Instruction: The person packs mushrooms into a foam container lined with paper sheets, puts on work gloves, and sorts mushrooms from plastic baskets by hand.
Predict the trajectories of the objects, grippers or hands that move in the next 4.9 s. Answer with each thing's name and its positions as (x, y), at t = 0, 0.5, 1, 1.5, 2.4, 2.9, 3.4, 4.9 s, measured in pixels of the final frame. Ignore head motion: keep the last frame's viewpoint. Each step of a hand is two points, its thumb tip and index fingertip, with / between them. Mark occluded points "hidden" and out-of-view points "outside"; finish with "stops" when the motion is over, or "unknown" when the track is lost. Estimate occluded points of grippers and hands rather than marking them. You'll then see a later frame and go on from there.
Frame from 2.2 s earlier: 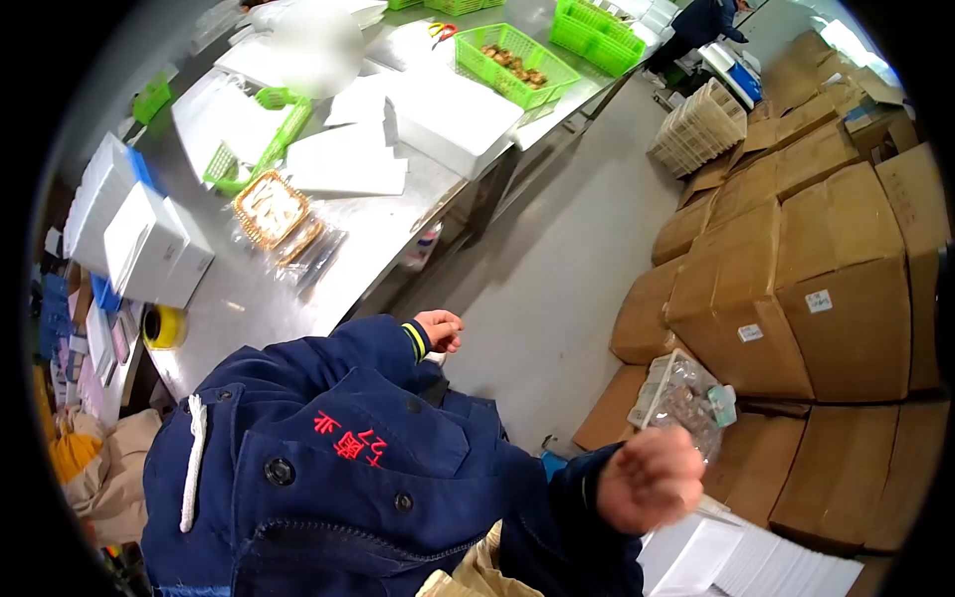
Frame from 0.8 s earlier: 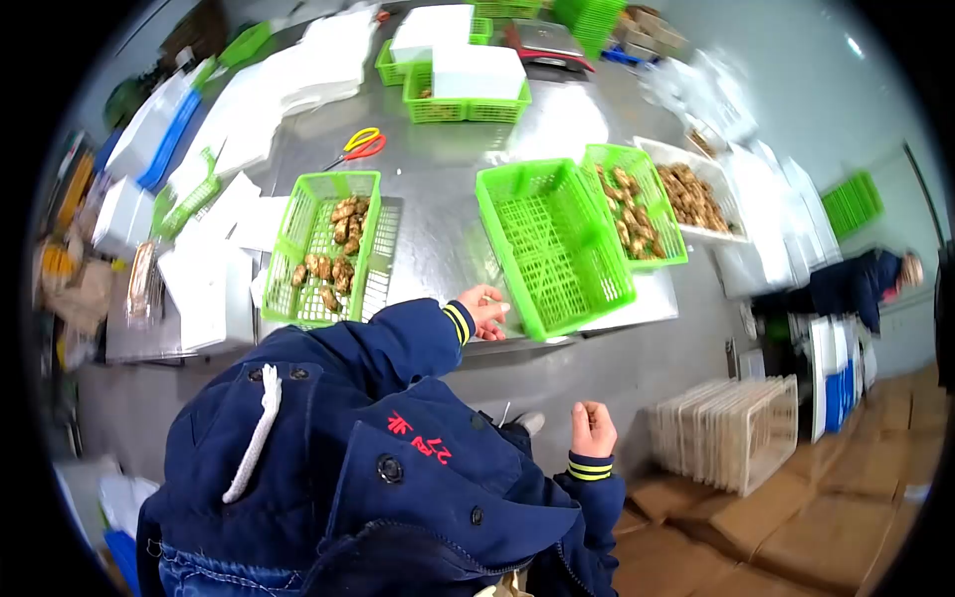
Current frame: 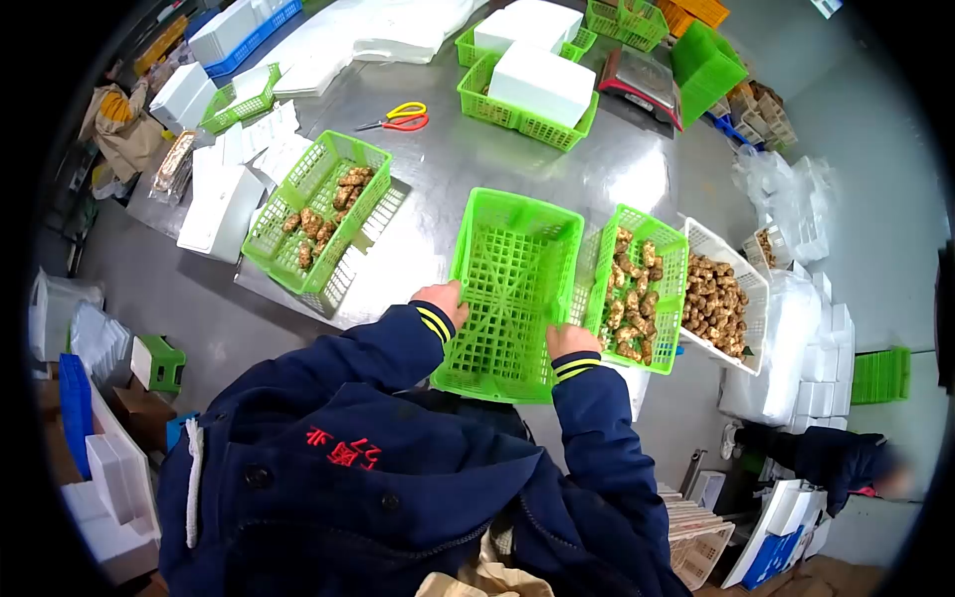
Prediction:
empty green plastic basket: (507, 294) (567, 239) (744, 437) (797, 431) (825, 289) (761, 203) (727, 116) (651, 62)
left hand: (463, 307)/(448, 299) (476, 236)/(477, 229) (750, 418)/(766, 407) (779, 410)/(781, 379) (812, 318)/(807, 311) (773, 241)/(768, 244) (744, 165)/(735, 161) (732, 55)/(730, 42)
right hand: (550, 326)/(563, 337) (589, 340)/(600, 350) (712, 466)/(720, 457) (770, 449)/(769, 443) (825, 329)/(819, 324) (809, 262)/(803, 259) (782, 179)/(776, 178) (729, 106)/(723, 105)

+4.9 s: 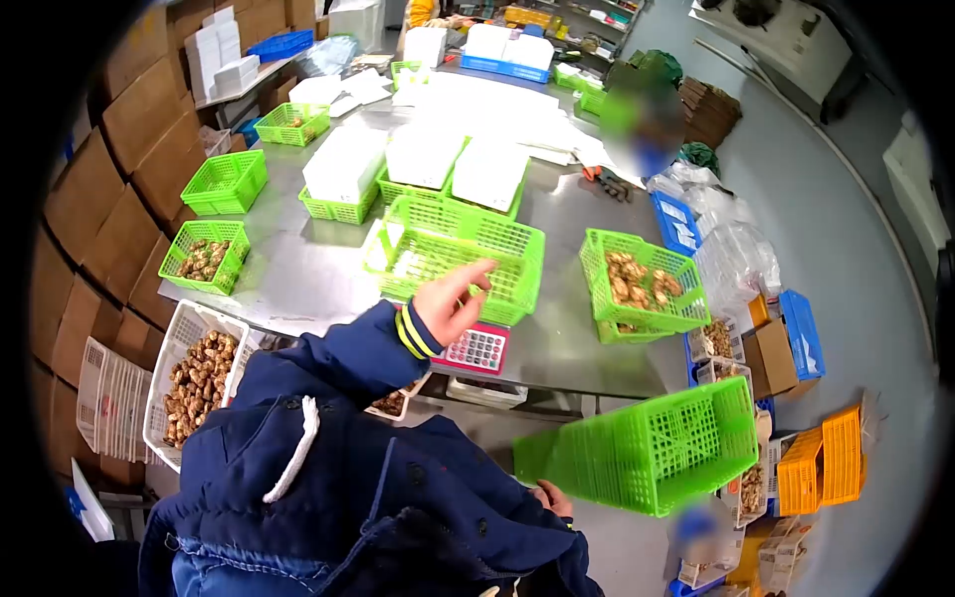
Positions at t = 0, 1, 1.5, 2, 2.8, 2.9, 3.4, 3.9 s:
folded white paper sheet: (575, 146) (575, 146) (575, 146) (575, 146) (575, 146) (575, 146) (601, 173) (584, 163)
left hand: (477, 299)/(492, 263) (787, 462)/(792, 466) (818, 404)/(821, 405) (796, 353)/(800, 352) (695, 248)/(696, 246) (685, 243)/(684, 240) (633, 198)/(621, 197) (579, 167)/(570, 177)
right hand: (540, 490)/(541, 481) (743, 523)/(736, 526) (750, 492)/(751, 500) (763, 383)/(767, 385) (719, 266)/(723, 272) (711, 251)/(715, 252) (651, 174)/(643, 156) (624, 154)/(618, 141)

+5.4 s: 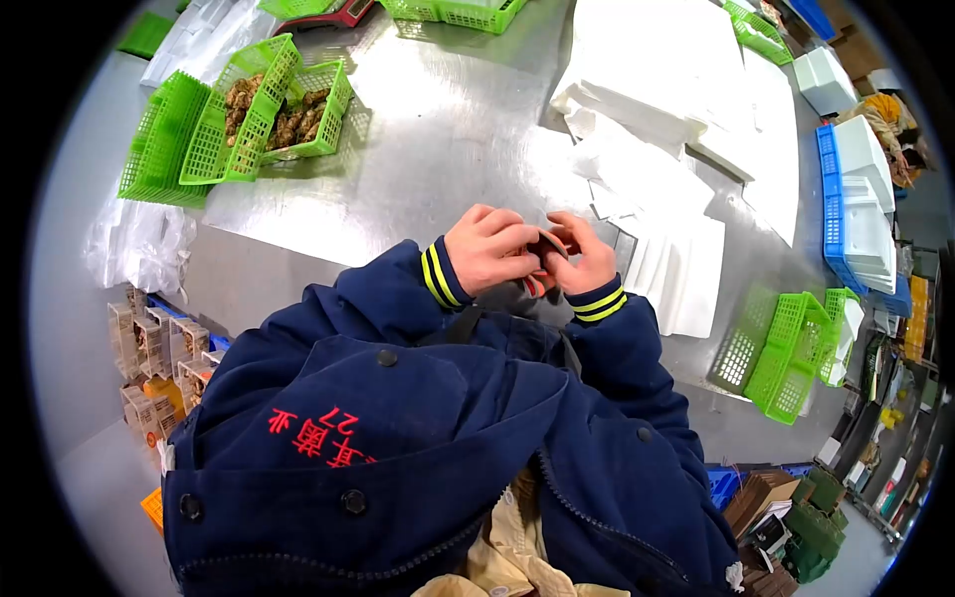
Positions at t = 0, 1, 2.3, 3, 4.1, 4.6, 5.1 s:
gray work glove with orange cuff: (546, 251) (554, 264) (569, 254) (567, 236) hidden hidden hidden
gray work glove with orange cuff: hidden hidden hidden hidden (539, 294) (553, 265) (548, 275)
left hand: (515, 264)/(534, 260) (546, 257)/(540, 237) (567, 346)/(558, 333) (540, 351)/(518, 335) (558, 278)/(575, 254) (546, 245)/(556, 240) (542, 260)/(556, 267)
right hand: (549, 247)/(558, 219) (550, 273)/(552, 266) (549, 259)/(544, 233) (555, 190)/(566, 172) (569, 280)/(589, 266) (569, 284)/(594, 256) (542, 275)/(549, 269)

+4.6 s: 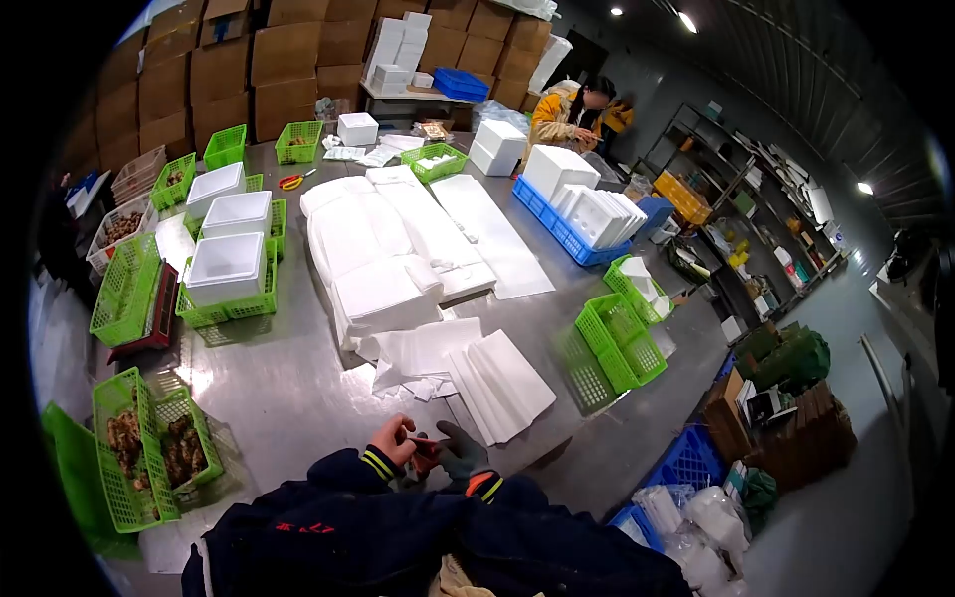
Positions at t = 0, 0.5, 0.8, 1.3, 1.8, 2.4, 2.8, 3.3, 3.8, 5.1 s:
gray work glove with orange cuff: (424, 451) (426, 458) (424, 441) (436, 428) (444, 418) (452, 389) (489, 378) (473, 381) (479, 381) hidden
left hand: (411, 443)/(413, 436) (416, 453)/(426, 450) (416, 456)/(418, 450) (428, 428)/(437, 430) (452, 423)/(462, 404) (461, 367)/(469, 361) (507, 354)/(510, 355) (478, 343)/(481, 348) (489, 349)/(484, 336) outside
right hand: (441, 452)/(440, 426) (423, 461)/(424, 455) (435, 442)/(432, 441) (448, 458)/(448, 453) (468, 454)/(462, 445) (471, 440)/(467, 428) (488, 439)/(490, 429) (487, 431)/(478, 429) (499, 438)/(493, 447) (171, 587)/(176, 596)

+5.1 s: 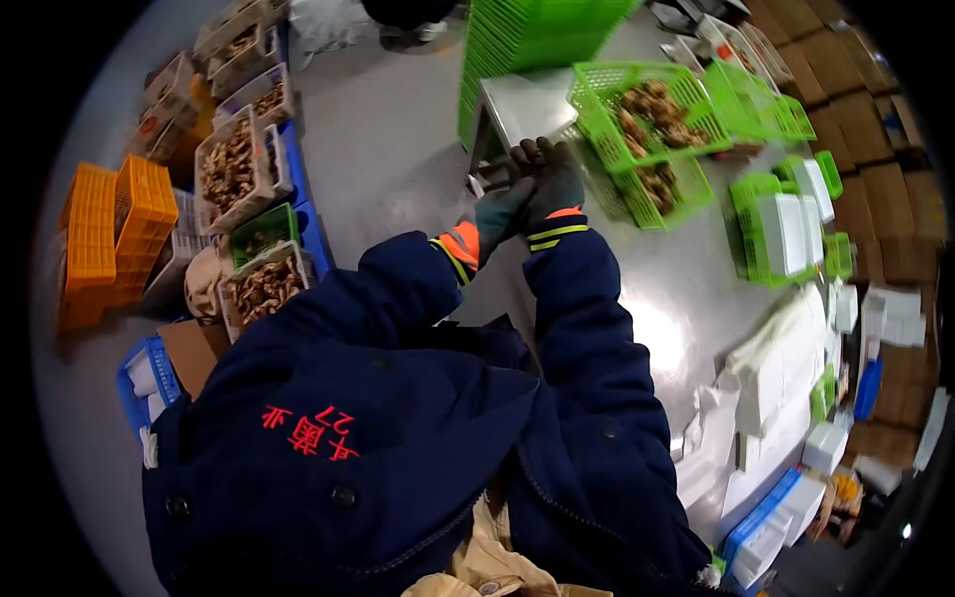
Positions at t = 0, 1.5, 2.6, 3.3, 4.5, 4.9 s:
white plastic basket of large mushrooms: hidden (169, 117) (169, 117) (163, 114) (214, 62) (208, 65)
left hand: (524, 186)/(535, 192) (252, 46)/(258, 43) (259, 2)/(260, 10) (150, 116)/(151, 123) (172, 86)/(174, 90) (169, 87)/(170, 89)
right hand: (564, 144)/(543, 142) (237, 34)/(235, 39) outside (273, 9)/(278, 12) (232, 27)/(233, 28) (226, 35)/(230, 36)

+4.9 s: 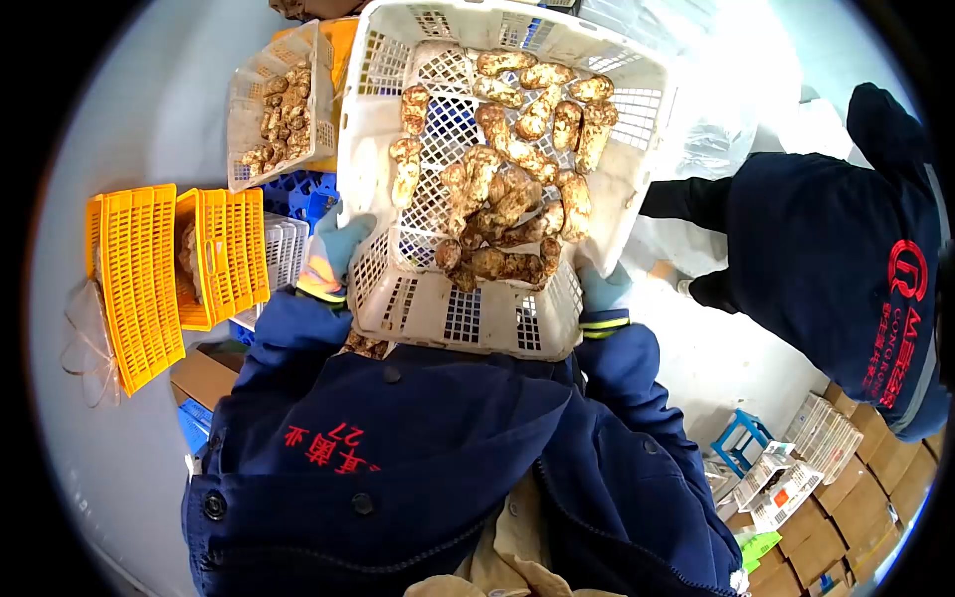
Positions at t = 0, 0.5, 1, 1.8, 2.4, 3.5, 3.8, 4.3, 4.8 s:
white plastic basket of large mushrooms: (500, 179) (528, 162) (535, 180) (526, 186) (525, 180) (423, 198) (472, 196) stops
short brown mushroom: (504, 61) (563, 67) (611, 121) (608, 121) (588, 133) (403, 118) (476, 98) (476, 98) (471, 80)
left hand: (369, 218)/(372, 198) (396, 148)/(400, 139) (421, 121)/(432, 110) (394, 150)/(406, 115) (392, 138)/(408, 107) (279, 212)/(287, 165) (273, 243)/(271, 189) (358, 292)/(386, 277) (354, 324)/(380, 313)
right hand: (582, 255)/(586, 247) (591, 254)/(595, 248) (524, 302)/(538, 294) (543, 324)/(553, 311) (499, 314)/(506, 314) (414, 328)/(447, 320) (512, 280)/(553, 268) (575, 121)/(598, 78) (515, 86)/(533, 58)

